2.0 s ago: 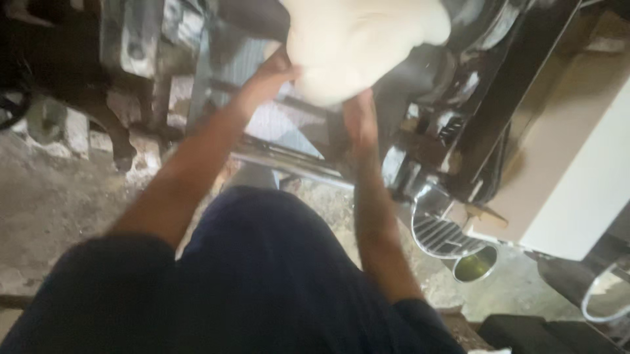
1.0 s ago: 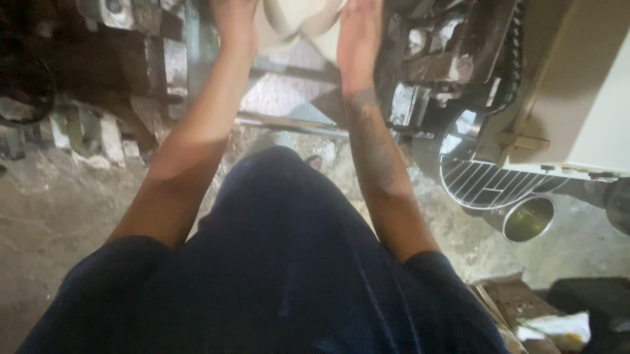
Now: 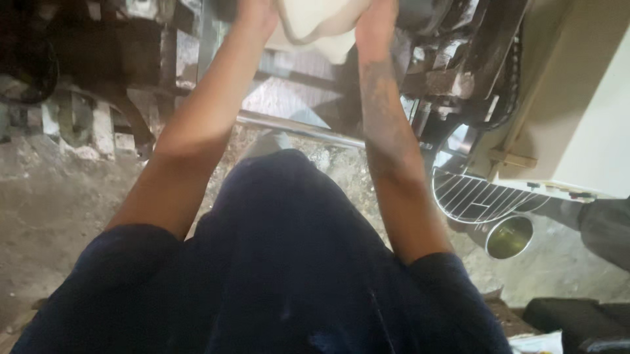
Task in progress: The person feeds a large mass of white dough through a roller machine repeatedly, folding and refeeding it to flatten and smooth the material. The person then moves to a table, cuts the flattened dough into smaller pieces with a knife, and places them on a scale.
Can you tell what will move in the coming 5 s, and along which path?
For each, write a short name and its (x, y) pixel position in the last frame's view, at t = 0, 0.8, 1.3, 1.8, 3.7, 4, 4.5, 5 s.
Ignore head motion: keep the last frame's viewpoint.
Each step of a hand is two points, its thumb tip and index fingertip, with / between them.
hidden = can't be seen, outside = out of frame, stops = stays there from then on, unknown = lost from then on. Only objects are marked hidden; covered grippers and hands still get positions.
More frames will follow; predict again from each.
large mass of white dough: (317, 20) outside outside (319, 28) (314, 9) (322, 3) outside (315, 33)
left hand: outside (274, 17)/outside (287, 27)/(287, 11) outside (249, 95)/(238, 83) (285, 27)/(285, 21) (287, 27)/(286, 14) (249, 9)/(266, 5)

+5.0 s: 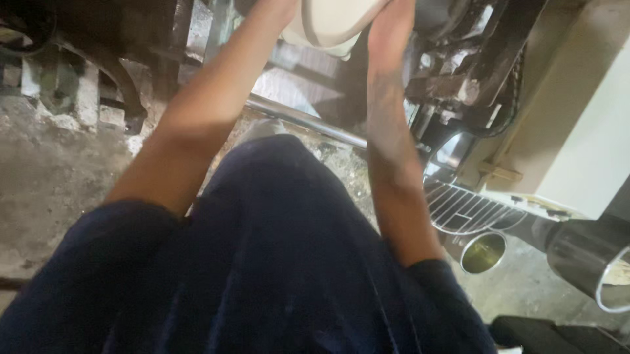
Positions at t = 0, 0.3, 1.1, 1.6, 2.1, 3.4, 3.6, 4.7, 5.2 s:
large mass of white dough: (333, 18) (328, 11) outside (334, 5) outside outside outside (343, 6) outside
left hand: outside (252, 70)/(243, 64) outside (271, 34)/(258, 21) outside (303, 12)/outside (270, 31)/(266, 17) outside (311, 9)/outside
right hand: outside (357, 102)/(352, 94) outside (361, 91)/(362, 82) (373, 41)/(380, 23) (354, 47)/(356, 40) (375, 51)/(376, 42) (411, 5)/outside (351, 28)/(350, 21)

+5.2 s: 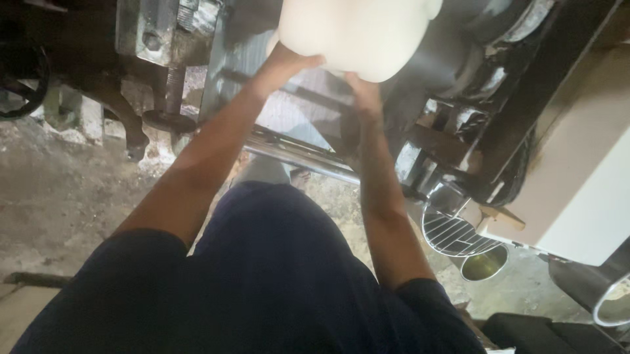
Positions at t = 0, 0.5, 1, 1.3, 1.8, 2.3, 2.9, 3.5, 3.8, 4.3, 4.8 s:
large mass of white dough: (354, 33) (351, 24) (338, 70) (333, 64) (360, 1) (372, 15) (384, 30) (381, 12) (379, 22) (383, 27) (408, 3)
left hand: (309, 62)/(296, 32) (315, 67)/(312, 44) (278, 20)/(297, 13) (260, 98)/(260, 89) (311, 62)/(290, 28) (266, 72)/(258, 54) (315, 73)/(319, 42) (308, 91)/(278, 34) (327, 74)/(330, 38) (297, 57)/(300, 48) (337, 42)/(338, 35)
right hand: (351, 78)/(351, 65) (346, 73)/(345, 64) (410, 65)/(397, 41) (355, 142)/(346, 133) outside unknown

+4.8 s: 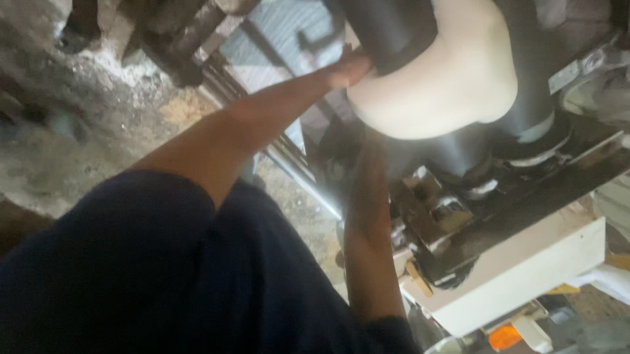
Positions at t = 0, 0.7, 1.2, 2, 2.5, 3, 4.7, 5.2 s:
large mass of white dough: (448, 81) (419, 93) (406, 90) (396, 55) (336, 111) (437, 83) hidden hidden
left hand: (370, 70)/(373, 64) (343, 135)/(349, 75) (354, 106)/(358, 92) (353, 73)/(362, 58) (314, 157)/(333, 132) (325, 36)/(327, 31) (322, 92)/(326, 96) (360, 28)/(371, 34)
right hand: (371, 103)/(378, 91) (340, 130)/(349, 117) (345, 96)/(361, 79) (370, 82)/(391, 72) (319, 159)/(342, 151) (450, 46)/(515, 24) unknown

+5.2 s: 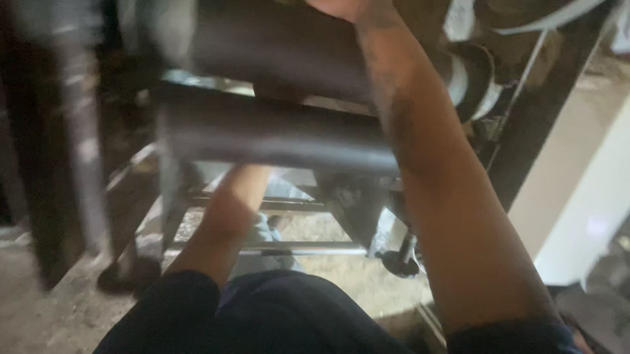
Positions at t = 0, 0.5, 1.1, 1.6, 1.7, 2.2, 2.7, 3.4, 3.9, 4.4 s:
large mass of white dough: hidden (337, 24) (305, 61) (271, 168) (270, 162) (274, 162) (268, 171) (310, 166) (308, 118) (307, 127)
left hand: (254, 102)/(268, 94) (258, 103)/(273, 94) (269, 145)/(269, 152) (254, 229)/(247, 209) (257, 226)/(245, 210) (247, 192)/(212, 167) (274, 103)/(250, 75) (220, 181)/(238, 161) (253, 90)/(255, 82) (237, 140)/(224, 123)

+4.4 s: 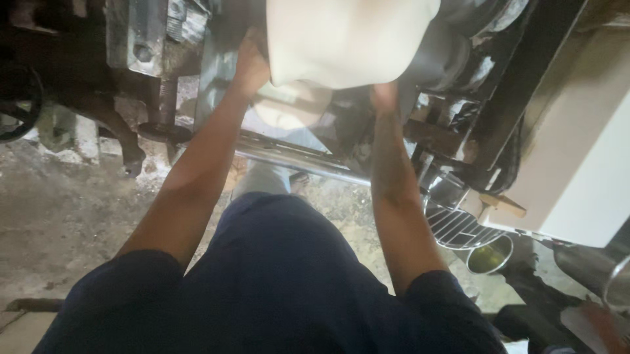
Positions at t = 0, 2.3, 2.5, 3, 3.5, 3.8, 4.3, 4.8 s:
large mass of white dough: (340, 47) (347, 70) (342, 39) (335, 33) (335, 47) (344, 49) (365, 40) (368, 38)
left hand: (274, 54)/(264, 38) (292, 46)/(273, 26) (273, 87)/(249, 76) (265, 52)/(248, 43) (299, 46)/(287, 33) (266, 54)/(241, 45) (315, 68)/(317, 49) (308, 50)/(312, 47)
right hand: (360, 70)/(354, 63) (377, 81)/(394, 73) (337, 116)/(358, 105) (352, 73)/(367, 65) (344, 89)/(361, 82) (349, 88)/(370, 88) (340, 75)/(347, 62) (357, 91)/(365, 75)

